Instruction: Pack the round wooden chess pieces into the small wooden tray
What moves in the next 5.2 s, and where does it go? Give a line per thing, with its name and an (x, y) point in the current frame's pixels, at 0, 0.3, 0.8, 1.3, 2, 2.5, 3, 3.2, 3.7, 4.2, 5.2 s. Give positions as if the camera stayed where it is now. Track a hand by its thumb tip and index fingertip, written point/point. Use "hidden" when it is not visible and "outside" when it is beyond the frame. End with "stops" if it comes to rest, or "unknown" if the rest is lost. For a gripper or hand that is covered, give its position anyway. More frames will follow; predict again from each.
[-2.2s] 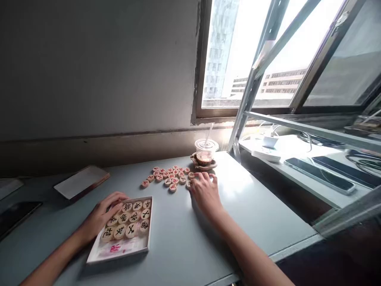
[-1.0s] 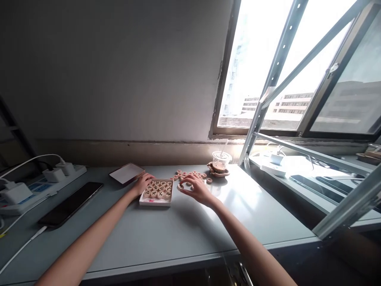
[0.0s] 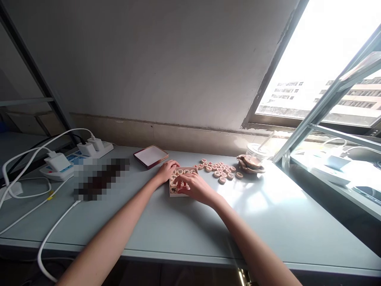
round wooden chess piece, black character: hidden (223, 179) (220, 178) (184, 190) stops
round wooden chess piece, black character: hidden hidden hidden hidden hidden hidden hidden hidden hidden (224, 178) (190, 191)
right hand: (180, 189)/(175, 185) (183, 183)/(181, 186) (219, 175)/(218, 174) (185, 191)/(185, 189) (187, 191)/(182, 189) (188, 190)/(188, 192) (196, 184)/(195, 187) (194, 186)/(195, 188) (197, 186)/(199, 185) (230, 174)/(229, 175) (194, 192)/(191, 189)

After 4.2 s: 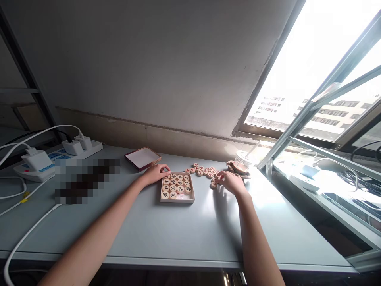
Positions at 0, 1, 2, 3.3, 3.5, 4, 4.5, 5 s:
round wooden chess piece, black character: (214, 183) (180, 194) (177, 195) stops
round wooden chess piece, black character: (228, 180) (228, 180) hidden (187, 195) stops
right hand: (219, 179)/(219, 179) (185, 196)/(182, 193) (221, 184)/(223, 175) (190, 197)/(189, 194) (189, 196)/(188, 194) stops

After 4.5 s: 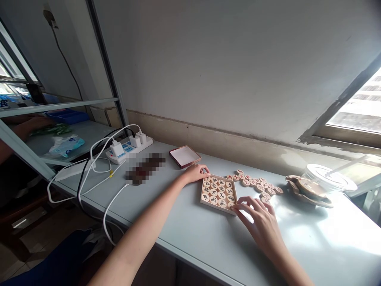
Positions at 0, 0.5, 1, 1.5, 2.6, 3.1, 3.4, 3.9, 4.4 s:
round wooden chess piece, red character: (229, 177) (229, 177) (229, 178) (229, 179) (207, 179) stops
round wooden chess piece, red character: hidden hidden hidden hidden (237, 180) (217, 179) stops
right hand: (236, 208)/(235, 209) (237, 211)/(234, 209) (237, 177)/(229, 170) (235, 180)/(229, 178) (238, 180)/(234, 177) (218, 180)/(215, 180) (216, 181)/(212, 181) (243, 181)/(239, 174) (240, 180)/(237, 171)

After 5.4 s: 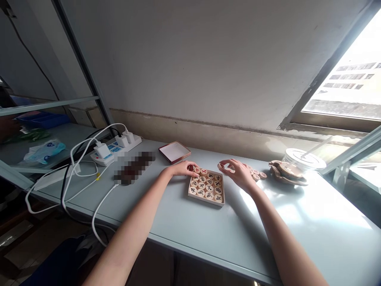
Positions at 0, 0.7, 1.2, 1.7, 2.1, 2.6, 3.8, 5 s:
round wooden chess piece, red character: (220, 166) (212, 173) stops
round wooden chess piece, red character: hidden hidden (229, 172) (219, 176) stops
round wooden chess piece, red character: hidden hidden hidden hidden hidden (230, 172) (196, 176) (198, 175)
round wooden chess piece, red character: hidden hidden hidden hidden hidden hidden (234, 173) (205, 177)
left hand: (199, 177)/(200, 172) (199, 177)/(200, 171) (198, 175)/(200, 171) (199, 175)/(200, 171) (199, 176)/(200, 170) (199, 177)/(200, 171) (200, 179)/(201, 170) (196, 165)/(193, 163)
right hand: (220, 167)/(221, 166) (214, 175)/(212, 170) (229, 171)/(229, 170) (219, 177)/(221, 175) (229, 169)/(228, 164) (229, 170)/(230, 172) (235, 170)/(233, 168) (220, 179)/(217, 177)

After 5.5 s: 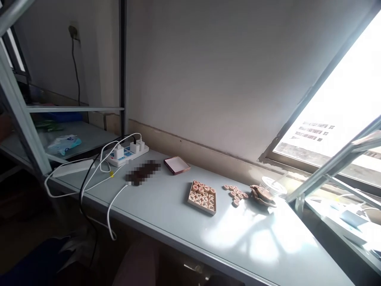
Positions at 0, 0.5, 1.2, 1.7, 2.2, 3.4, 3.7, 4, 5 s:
round wooden chess piece, red character: hidden hidden (227, 190) (211, 192) stops
left hand: outside/(186, 280) (191, 205)/(187, 216) (197, 196)/(188, 193) (197, 193)/(190, 199) (195, 192)/(190, 197) (196, 188)/(189, 193) stops

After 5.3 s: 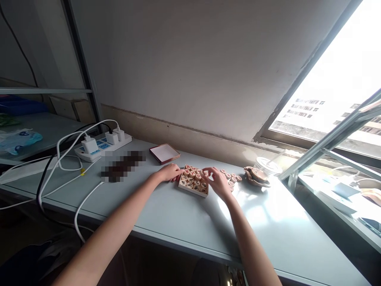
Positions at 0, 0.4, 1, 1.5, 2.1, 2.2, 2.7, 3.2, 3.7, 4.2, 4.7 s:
round wooden chess piece, red character: (203, 173) (186, 176) stops
round wooden chess piece, red character: hidden hidden (215, 177) (198, 176) (192, 179) stops
round wooden chess piece, red character: hidden hidden hidden (227, 175) (220, 175) (219, 174) (214, 174) (199, 179) stops
left hand: (187, 171)/(176, 180) (189, 175)/(176, 178) (189, 175)/(177, 179) (188, 179)/(177, 184) (182, 180)/(177, 185) stops
right hand: (203, 172)/(203, 172) (206, 173)/(203, 168) (216, 175)/(215, 174) (197, 177)/(196, 175) (206, 173)/(202, 169) (216, 173)/(214, 167) (213, 174)/(211, 171) (199, 183)/(197, 177) (209, 179)/(204, 175) (219, 176)/(222, 171) (216, 178)/(211, 174)

